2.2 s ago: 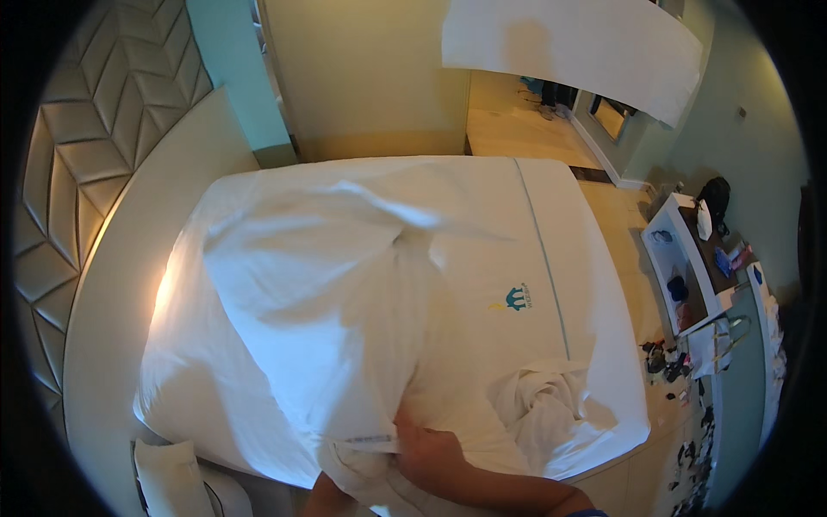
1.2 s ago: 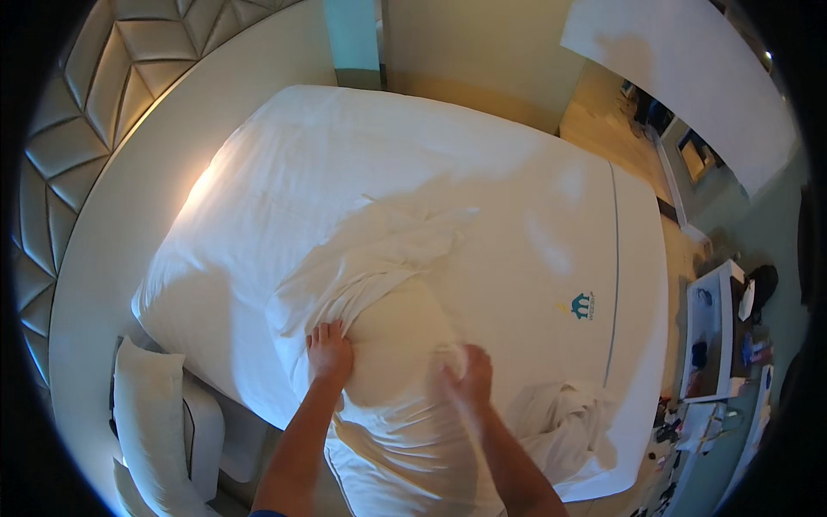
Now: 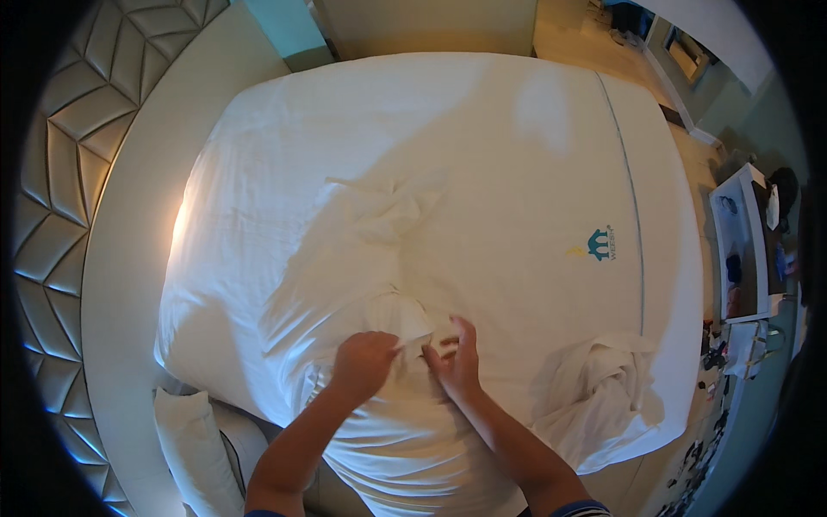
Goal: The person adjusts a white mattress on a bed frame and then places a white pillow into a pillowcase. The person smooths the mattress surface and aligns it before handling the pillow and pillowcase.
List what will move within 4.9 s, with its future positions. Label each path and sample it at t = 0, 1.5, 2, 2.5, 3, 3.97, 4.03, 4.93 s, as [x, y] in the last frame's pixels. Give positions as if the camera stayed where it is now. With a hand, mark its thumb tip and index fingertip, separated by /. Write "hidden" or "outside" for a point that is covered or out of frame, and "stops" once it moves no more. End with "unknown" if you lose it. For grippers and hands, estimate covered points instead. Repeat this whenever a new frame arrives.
cream white pillow: [411, 427] [417, 437] [415, 436] [404, 445] [418, 443] [424, 443] [431, 439] [437, 432]
white pillowcase: [349, 278] [356, 327] [351, 338] [328, 341] [341, 348] [375, 370] [383, 368] [383, 367]
left hand: [396, 350]/[394, 344] [394, 453]/[393, 444] [320, 432]/[318, 430] [340, 424]/[333, 417] [381, 457]/[360, 452] [376, 469]/[379, 461] [392, 481]/[395, 474] [490, 479]/[489, 474]
right hand: [429, 349]/[444, 322] [460, 419]/[444, 404] [483, 371]/[478, 370] [431, 404]/[420, 385] [465, 360]/[457, 357] [506, 455]/[502, 455] [523, 442]/[519, 442] [501, 366]/[498, 355]

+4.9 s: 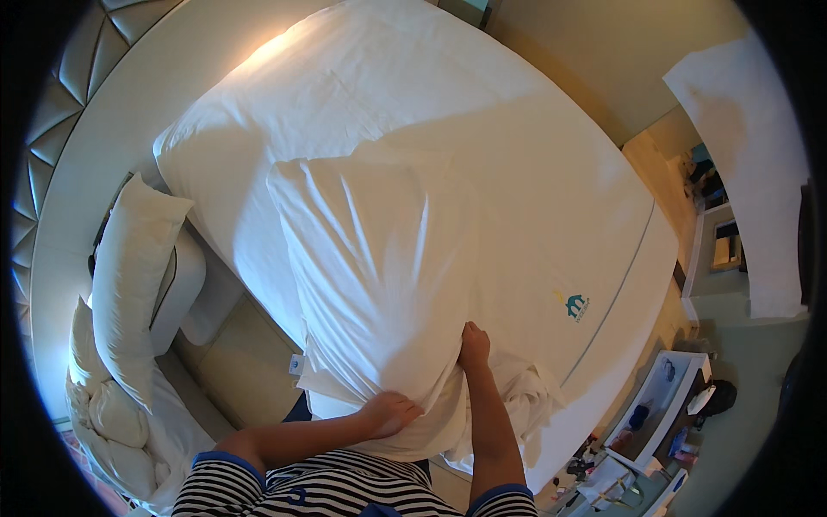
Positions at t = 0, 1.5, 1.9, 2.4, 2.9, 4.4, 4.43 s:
cream white pillow: [385, 355] [387, 361] [383, 359] [386, 357] [414, 336] [446, 374] [443, 380]
white pillowcase: [377, 278] [386, 284] [377, 283] [387, 266] [441, 192] [481, 276] [478, 282]
left hand: [414, 416]/[414, 412] [327, 390]/[322, 385] [321, 386]/[315, 386] [348, 336]/[345, 331] [477, 393]/[479, 376] [430, 352]/[436, 340] [430, 370]/[440, 359]
right hand: [457, 336]/[461, 327] [423, 421]/[421, 418] [444, 401]/[443, 392] [442, 345]/[460, 329] [479, 347]/[466, 339] [507, 375]/[511, 368] [511, 371]/[516, 364]

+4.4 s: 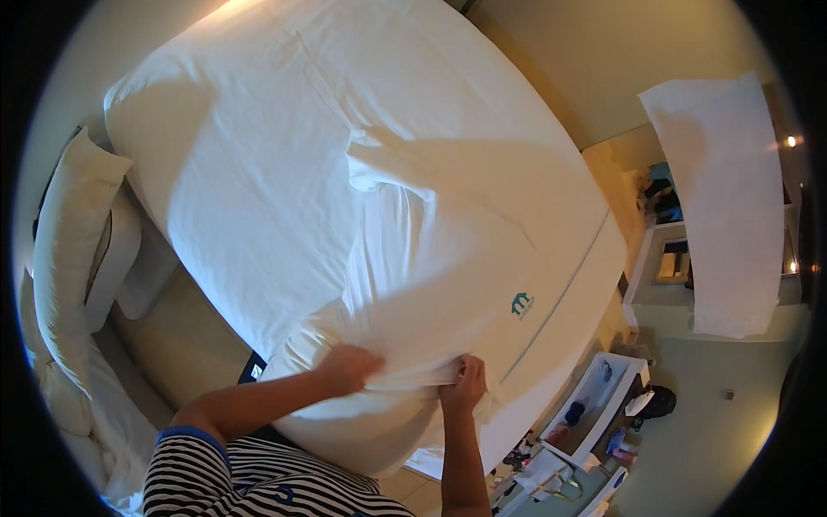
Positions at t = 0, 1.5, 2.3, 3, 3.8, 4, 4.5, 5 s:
cream white pillow: [381, 375] [389, 376] [383, 377] [366, 363] [345, 376] [340, 375] [364, 376] [368, 383]
white pillowcase: [424, 271] [432, 292] [423, 294] [422, 282] [385, 307] [385, 298] [416, 296] [412, 334]
left hand: [367, 363]/[378, 352] [367, 401]/[373, 386] [372, 411]/[368, 397] [323, 277]/[325, 272] [259, 343]/[273, 337] [244, 330]/[251, 328] [297, 315]/[303, 314] [295, 377]/[289, 372]
right hand: [453, 369]/[459, 362] [438, 384]/[442, 377] [454, 375]/[466, 370] [436, 370]/[444, 362] [377, 437]/[379, 427] [379, 444]/[384, 433] [425, 402]/[438, 391] [398, 435]/[405, 430]

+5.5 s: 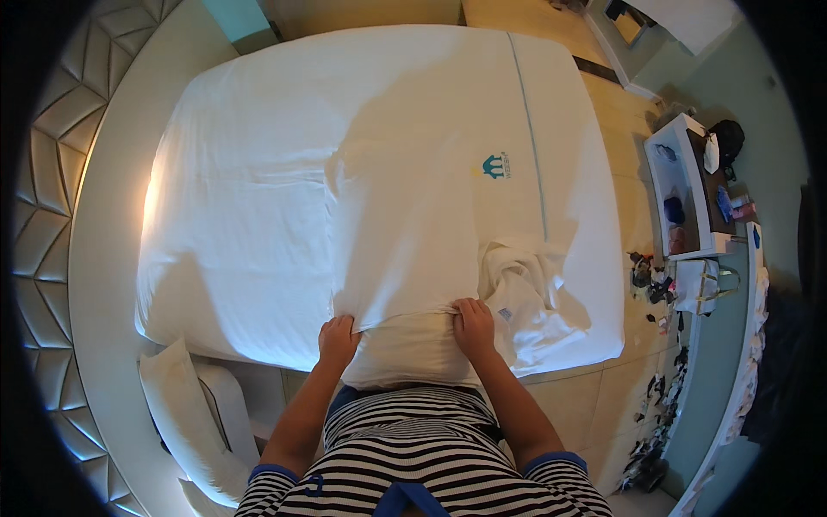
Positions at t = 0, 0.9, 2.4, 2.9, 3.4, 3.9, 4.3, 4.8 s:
cream white pillow: [406, 308] [388, 295] [357, 313] [343, 307] [352, 303] stops
white pillowcase: [403, 233] [368, 221] [324, 238] [326, 263] [338, 271] [332, 260] stops
left hand: [361, 334]/[356, 329] [359, 321]/[362, 302] [353, 341]/[350, 328] [325, 372]/[326, 360] [354, 390]/[356, 382] [351, 369]/[346, 355] [377, 373]/[371, 353] [321, 360]/[324, 353]
right hand: [462, 316]/[461, 311] [429, 304]/[423, 278] [431, 287]/[428, 280] [432, 360]/[422, 359] [457, 372]/[451, 373] [406, 359]/[390, 334] [399, 310]/[397, 300] [401, 355]/[396, 344]

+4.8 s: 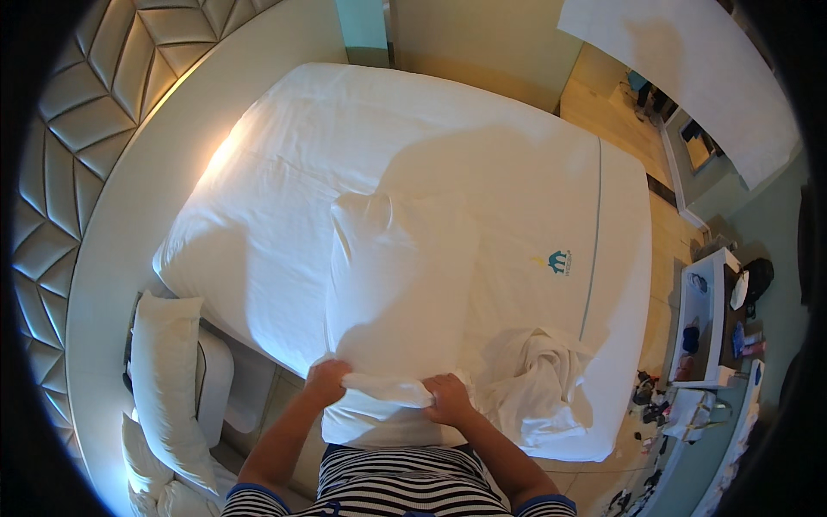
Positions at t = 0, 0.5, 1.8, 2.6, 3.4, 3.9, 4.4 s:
cream white pillow: [393, 343] [391, 342] [402, 338] [398, 340] [406, 339] [495, 326] [482, 397]
white pillowcase: [397, 297] [392, 303] [394, 287] [391, 290] [396, 270] [518, 228] [518, 312]
left hand: [345, 383]/[350, 378] [350, 390]/[350, 377] [393, 399]/[392, 379] [416, 419]/[417, 401] [388, 279]/[386, 282] [461, 347]/[453, 318] [457, 382]/[453, 359]
right hand: [425, 404]/[424, 393] [430, 409]/[426, 400] [446, 379]/[444, 368] [414, 338]/[417, 314] [419, 323]/[428, 299] [534, 314]/[593, 270] [594, 351]/[600, 351]

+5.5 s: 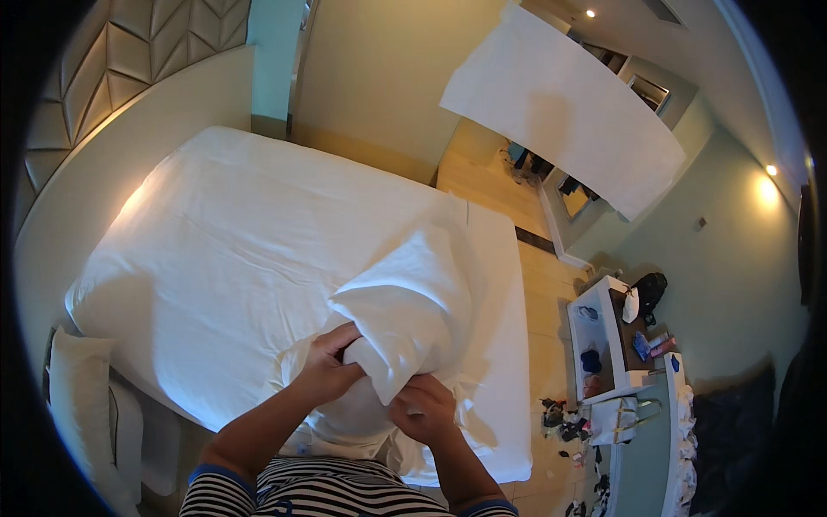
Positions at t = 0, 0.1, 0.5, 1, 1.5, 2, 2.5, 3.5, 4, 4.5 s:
cream white pillow: [364, 398] [364, 399] [348, 400] [341, 398] [350, 393] [355, 395] [338, 398] [337, 401] [349, 396] [353, 404]
white pillowcase: [407, 317] [403, 318] [394, 310] [408, 314] [404, 317] [408, 322] [401, 326] [380, 327] [389, 334] [388, 354]
left hand: [371, 368]/[376, 331] [369, 371]/[372, 334] [355, 373]/[351, 338] [365, 379]/[357, 347] [362, 384]/[372, 371] [348, 372]/[335, 372] [355, 351]/[357, 344] [364, 395]/[365, 353] [360, 370]/[348, 335] [337, 363]/[337, 342]
right hand: [397, 395]/[400, 386] [412, 388]/[419, 377] [462, 369]/[464, 360] [405, 394]/[426, 379] [397, 387]/[413, 369] [418, 381]/[433, 371] [404, 392]/[423, 379] [408, 389]/[414, 381] [417, 386]/[421, 384] [412, 392]/[427, 380]

